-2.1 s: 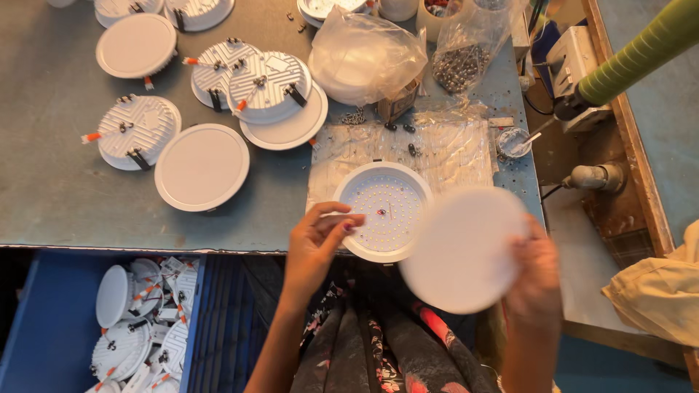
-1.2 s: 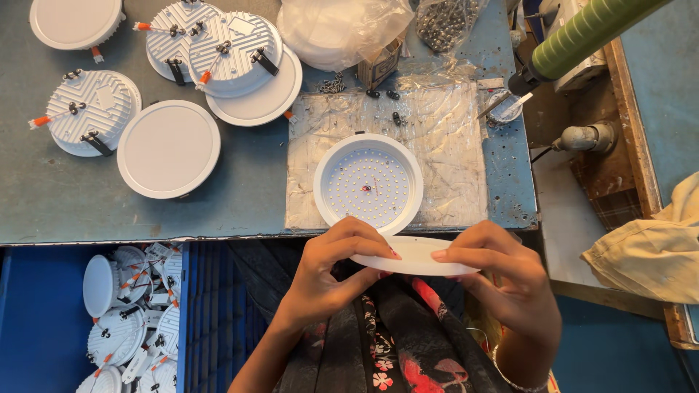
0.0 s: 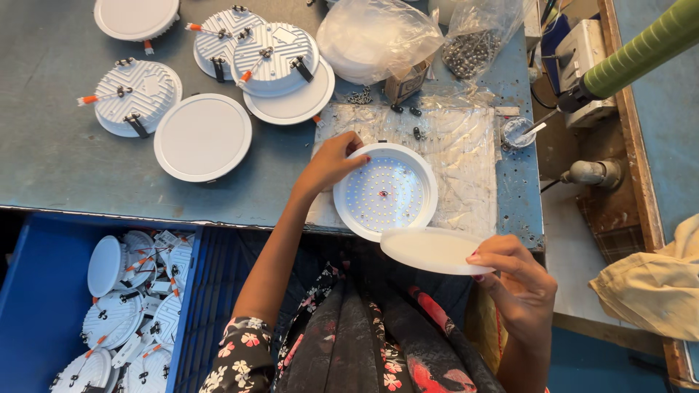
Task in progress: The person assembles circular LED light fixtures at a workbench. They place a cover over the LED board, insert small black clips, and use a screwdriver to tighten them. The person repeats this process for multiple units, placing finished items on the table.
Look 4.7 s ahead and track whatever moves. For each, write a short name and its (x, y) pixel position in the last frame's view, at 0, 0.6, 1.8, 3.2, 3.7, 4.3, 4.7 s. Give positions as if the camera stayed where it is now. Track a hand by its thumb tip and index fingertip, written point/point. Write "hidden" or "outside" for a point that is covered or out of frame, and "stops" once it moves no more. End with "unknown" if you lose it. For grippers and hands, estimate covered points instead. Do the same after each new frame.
round white diffuser cover: (435, 251) (414, 246) (394, 210) (379, 191) (385, 210) (392, 249) (401, 248)
round white LED housing: (386, 193) (400, 188) (392, 185) (380, 191) (385, 199) (392, 234) (402, 229)
left hand: (367, 159)/(362, 152) (383, 200)/(364, 196) (379, 189)/(395, 163) (345, 176)/(341, 153) (368, 201)/(347, 141) (397, 251)/(401, 183) (396, 247)/(403, 182)
right hand: (474, 275)/(474, 261) (454, 272)/(451, 263) (427, 219)/(425, 198) (412, 210)/(415, 188) (424, 224)/(426, 205) (396, 252)/(401, 221) (405, 202)/(410, 217)

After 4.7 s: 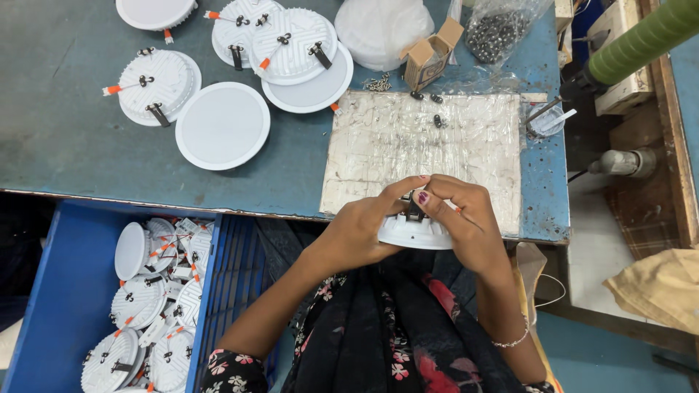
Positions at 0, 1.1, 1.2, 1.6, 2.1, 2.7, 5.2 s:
round white diffuser cover: (417, 242) (425, 260) (429, 259) (436, 257) (431, 244) (421, 240) (429, 233)
left hand: (411, 242)/(419, 176) (416, 255)/(430, 230) (419, 255)/(438, 230) (421, 251)/(443, 232) (422, 241)/(440, 219) (431, 239)/(445, 213) (434, 231)/(447, 206)
right hand: (422, 196)/(426, 212) (438, 212)/(447, 231) (453, 200)/(452, 221) (456, 135)/(460, 127) (494, 179)/(490, 175) (446, 241)/(434, 234) unknown

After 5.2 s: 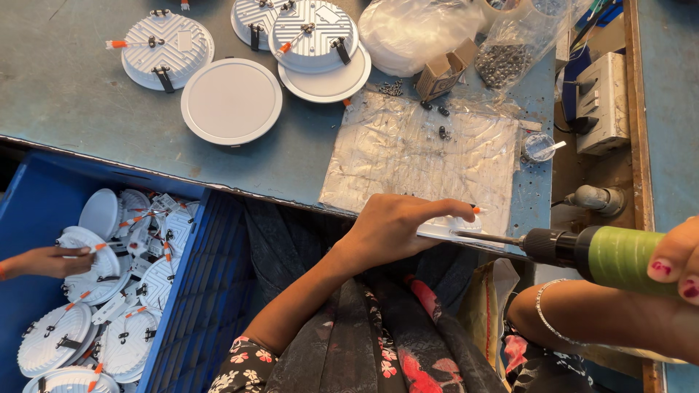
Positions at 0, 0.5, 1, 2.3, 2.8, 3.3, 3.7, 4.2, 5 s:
round white diffuser cover: (448, 237) (451, 236) (458, 229) (382, 179) (407, 209) (403, 246) (392, 247) (402, 240) (414, 231)
round white LED housing: (442, 224) (446, 224) (440, 215) (382, 179) (409, 195) (398, 220) (392, 222) (399, 218) (414, 215)
green electric screwdriver: hidden (613, 257) (623, 245) outside stops
left hand: (451, 236)/(470, 214) (455, 237)/(474, 213) (456, 228)/(489, 204) (344, 168)/(340, 145) (390, 210)/(354, 172) (406, 242)/(417, 199) (383, 240)/(399, 220) (390, 237)/(397, 223) (406, 237)/(408, 222)

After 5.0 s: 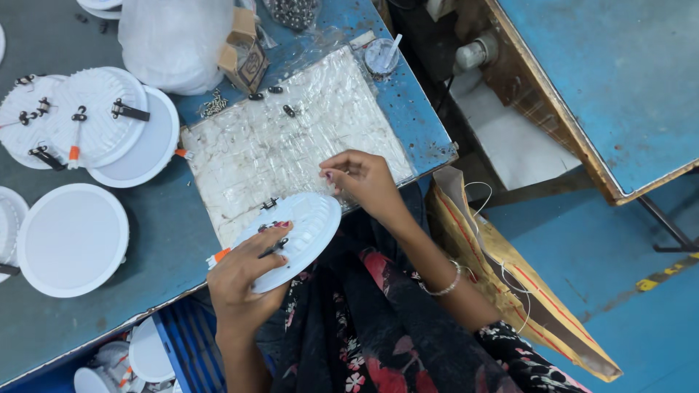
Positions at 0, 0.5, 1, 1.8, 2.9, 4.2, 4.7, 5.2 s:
round white diffuser cover: (295, 253) (267, 285) (245, 287) (309, 261) (284, 259) (258, 271) (261, 269) (254, 267)
round white LED housing: (286, 238) (255, 258) (240, 266) (305, 248) (276, 248) (249, 258) (253, 255) (245, 256)
green electric screwdriver: outside outside outside outside outside (418, 201) (409, 201) (388, 212)
left hand: (296, 261)/(278, 254) (298, 262)/(297, 248) (294, 251)/(288, 238) (308, 241)/(295, 221) (302, 245)/(296, 226) (296, 243)/(293, 222) (298, 243)/(295, 222) (290, 241)/(291, 216)
right hand: (331, 174)/(324, 167) (329, 249)/(319, 242) (312, 252)/(302, 247) (314, 246)/(310, 240) (372, 53)/outside (531, 221)/(498, 192) (514, 201)/(483, 183) (453, 187)/(443, 185)

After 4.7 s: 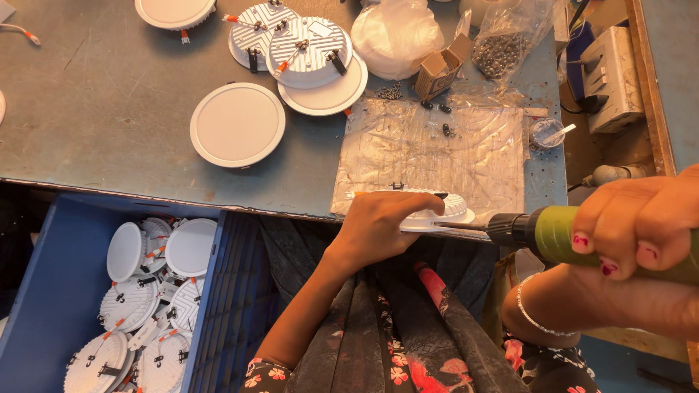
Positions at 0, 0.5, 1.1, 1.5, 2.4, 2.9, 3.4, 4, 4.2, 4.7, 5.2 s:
round white diffuser cover: (434, 226) (428, 221) (402, 197) (248, 157) (133, 62) (164, 44) stops
round white LED housing: (431, 212) (423, 209) (395, 189) (247, 157) (134, 66) (166, 47) stops
green electric screwdriver: (584, 237) (567, 234) (605, 172) (594, 163) outside stops
round white LED housing: hidden hidden hidden hidden outside outside outside outside outside (420, 176) (419, 176)
left hand: (422, 227)/(437, 207) (412, 222)/(434, 201) (401, 202)/(395, 171) (194, 168)/(186, 152) (143, 97)/(124, 93) (273, 21)/(276, 12) outside outside outside (376, 144)/(375, 162) (373, 145)/(373, 165)
right hand: outside/(668, 255) (665, 242)/(648, 236) (646, 170)/(636, 186) (630, 148)/(619, 157) (482, 230)/(477, 225) (507, 191)/(506, 187) (498, 181)/(499, 181) (497, 177)/(499, 177) (495, 178)/(497, 178) (494, 182)/(495, 182) (496, 184)/(498, 184)

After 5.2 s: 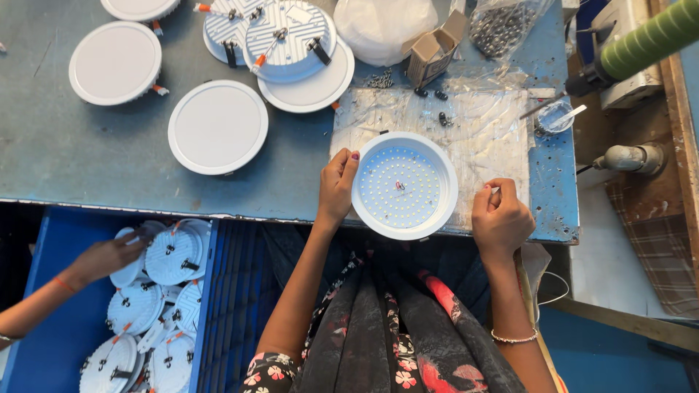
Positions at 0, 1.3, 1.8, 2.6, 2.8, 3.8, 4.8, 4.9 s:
clear plastic bag of white discs: (383, 27) (383, 27) (383, 27) (383, 27) (394, 12) (377, 34) (356, 33) (360, 34)
left hand: (355, 154)/(356, 174) (346, 154)/(352, 144) (384, 47)/(387, 32) (375, 20)/outside (371, 5)/outside (359, 100)/(363, 85) (346, 108)/(351, 91) (356, 119)/(354, 95)
right hand: (487, 189)/(489, 190) (484, 188)/(486, 189) (485, 189)/(488, 189) (484, 190)/(485, 190) (484, 189)/(486, 188) (447, 129)/(447, 125) (388, 38)/(382, 32) (368, 67)/(364, 63)

